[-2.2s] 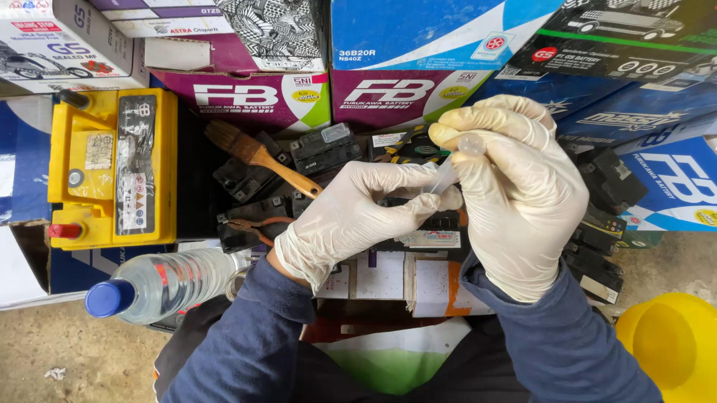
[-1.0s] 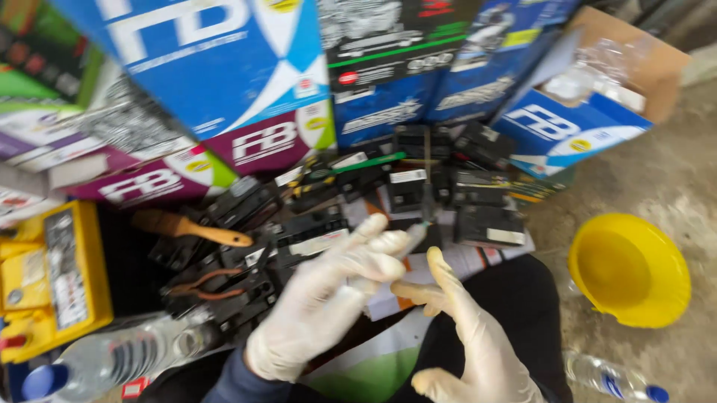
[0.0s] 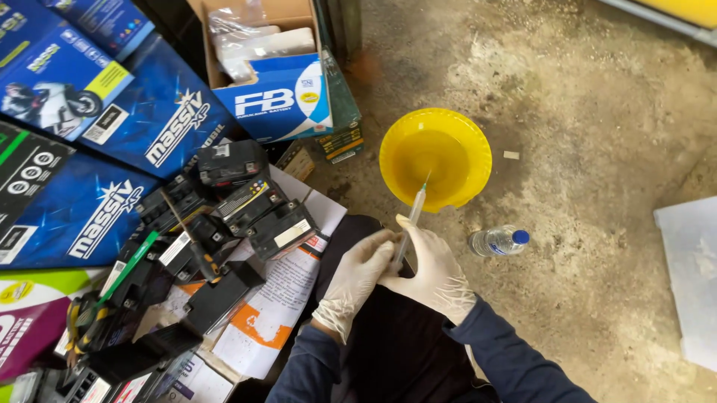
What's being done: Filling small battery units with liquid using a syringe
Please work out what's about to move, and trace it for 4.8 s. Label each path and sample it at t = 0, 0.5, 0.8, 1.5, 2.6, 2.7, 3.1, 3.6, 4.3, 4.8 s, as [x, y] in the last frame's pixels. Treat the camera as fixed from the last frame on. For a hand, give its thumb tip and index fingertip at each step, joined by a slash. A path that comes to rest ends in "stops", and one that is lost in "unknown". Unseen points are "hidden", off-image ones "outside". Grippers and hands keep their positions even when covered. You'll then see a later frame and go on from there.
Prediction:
clear plastic syringe with needle: [410, 224] [412, 211] [413, 215] [420, 194] [231, 356] [151, 398] outside outside outside outside
left hand: [394, 243]/[397, 232] [409, 237]/[404, 226] [391, 217]/[392, 221] [381, 214]/[393, 223] [187, 380]/[168, 354] outside/[122, 389] outside outside outside outside
right hand: [381, 282]/[398, 216] [388, 267]/[392, 210] [386, 252]/[397, 205] [397, 213]/[402, 199] [230, 366]/[201, 363] outside/[149, 395] outside outside outside outside

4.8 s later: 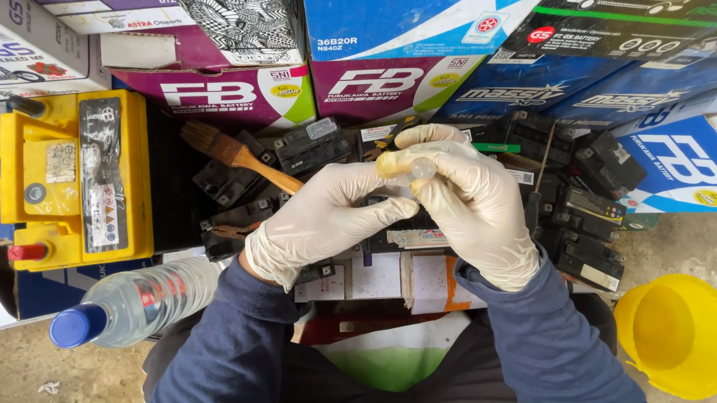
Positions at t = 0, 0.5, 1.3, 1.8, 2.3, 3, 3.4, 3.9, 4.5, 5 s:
clear plastic syringe with needle: [408, 182] [410, 195] [411, 183] [405, 178] [408, 171] [411, 175] [415, 178] [409, 187] [404, 197] [409, 181]
left hand: [413, 211]/[432, 190] [416, 221]/[438, 200] [418, 212]/[426, 201] [413, 203]/[425, 202] [415, 198]/[431, 181] [418, 201]/[427, 193] [420, 200]/[434, 197] [417, 211]/[434, 202] [404, 178]/[423, 208] [401, 172]/[434, 146]
right hand: [418, 179]/[393, 160] [418, 191]/[392, 176] [413, 172]/[402, 158] [411, 165]/[384, 152] [422, 152]/[409, 148] [425, 154]/[402, 149] [431, 150]/[417, 139] [418, 167]/[402, 159] [421, 167]/[398, 156] [422, 147]/[407, 133]

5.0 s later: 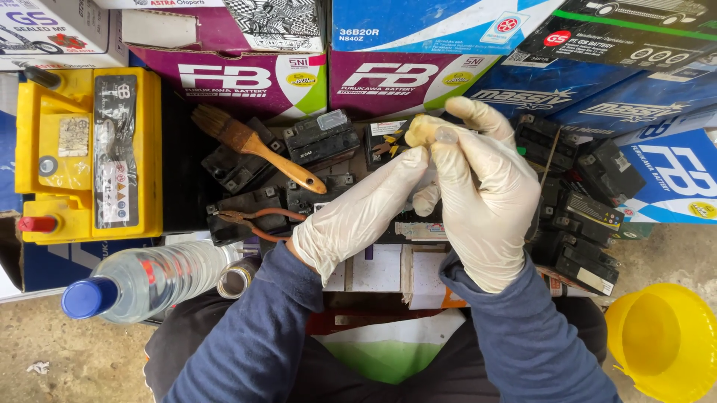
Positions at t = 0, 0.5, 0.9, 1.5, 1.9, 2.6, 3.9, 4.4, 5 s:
clear plastic syringe with needle: [427, 174] [434, 166] [454, 148] [456, 167] [490, 325] outside [664, 377] [662, 370] outside
left hand: [419, 164]/[452, 141] [425, 160]/[465, 164] [427, 163]/[453, 202] [430, 183]/[465, 216] [533, 305]/[563, 290] outside [636, 375]/[671, 376] [633, 371]/[665, 371] [681, 398]/[693, 388]
right hand: [445, 139]/[429, 125] [456, 130]/[437, 115] [490, 97]/[460, 92] [522, 193]/[526, 118] outside/[578, 289] outside [633, 377]/[663, 358] [642, 364]/[663, 357] [707, 389]/outside

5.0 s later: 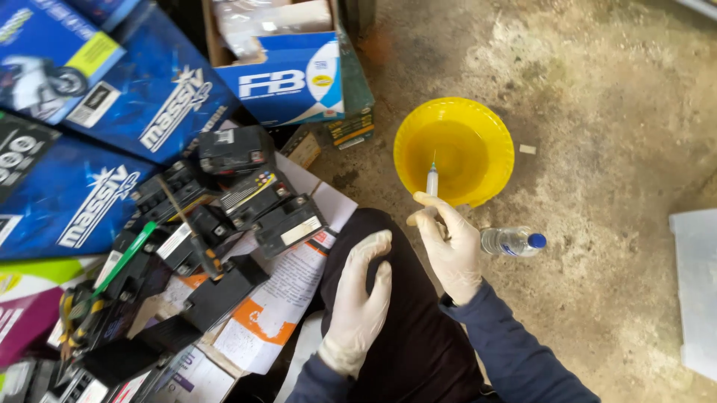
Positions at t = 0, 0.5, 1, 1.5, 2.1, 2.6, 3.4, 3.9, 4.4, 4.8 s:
clear plastic syringe with needle: [431, 188] [222, 378] outside outside outside outside outside outside outside outside
left hand: [384, 264]/[387, 245] outside/[171, 370] outside outside outside outside outside outside outside outside
right hand: [420, 215]/[415, 198] [226, 384]/[184, 359] outside outside outside outside outside outside outside outside

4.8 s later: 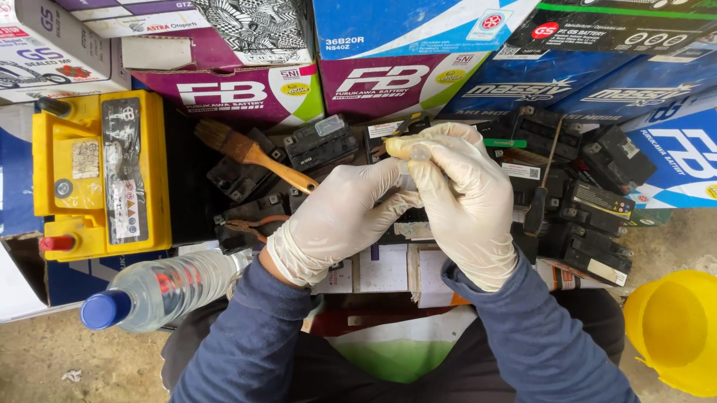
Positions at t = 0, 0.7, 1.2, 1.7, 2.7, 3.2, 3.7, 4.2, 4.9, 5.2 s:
clear plastic syringe with needle: [408, 169] [407, 172] [418, 188] [421, 182] [355, 161] [615, 355] [672, 380] [690, 379] [645, 344] [645, 329]
left hand: [419, 198]/[423, 180] [415, 204]/[422, 190] [414, 183]/[446, 166] [422, 170]/[419, 202] [394, 207]/[442, 189] [644, 399]/outside outside/[685, 371] [713, 390]/[703, 371] [677, 357]/[675, 341] [678, 339]/[672, 324]
right hand: [417, 155]/[399, 141] [412, 157]/[401, 143] [426, 166]/[405, 155] [433, 161]/[415, 140] [509, 308]/[530, 250] [573, 370]/[608, 324] [656, 377]/[670, 349] [651, 368]/[677, 349] [582, 335]/[586, 322] [580, 322]/[596, 312]

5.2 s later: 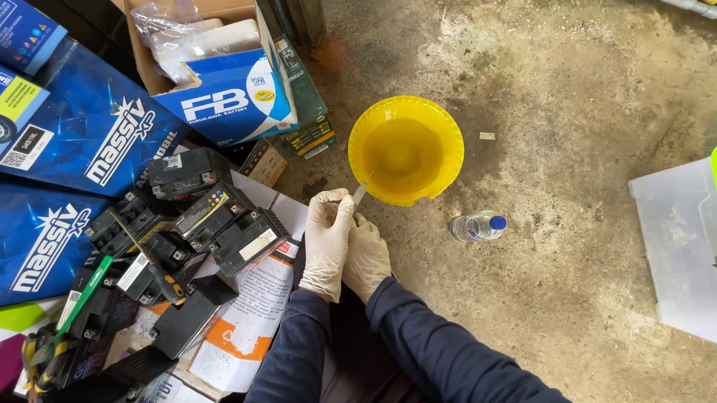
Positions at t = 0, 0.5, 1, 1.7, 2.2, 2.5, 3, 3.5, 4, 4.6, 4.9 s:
clear plastic syringe with needle: [355, 200] [350, 214] [361, 218] [377, 208] [381, 214] [380, 215] [274, 285] outside outside outside outside
left hand: [349, 199]/[342, 190] [338, 196]/[329, 207] [346, 196]/[340, 209] [374, 232]/[353, 193] [377, 225]/[363, 213] [369, 230]/[357, 216] [276, 330]/[266, 303] outside outside outside outside
right hand: [336, 241]/[345, 215] [341, 231]/[351, 206] [373, 207]/[364, 204] [385, 185]/[368, 192] [386, 196]/[371, 203] [387, 192]/[372, 196] [271, 279]/[257, 282] outside outside outside outside

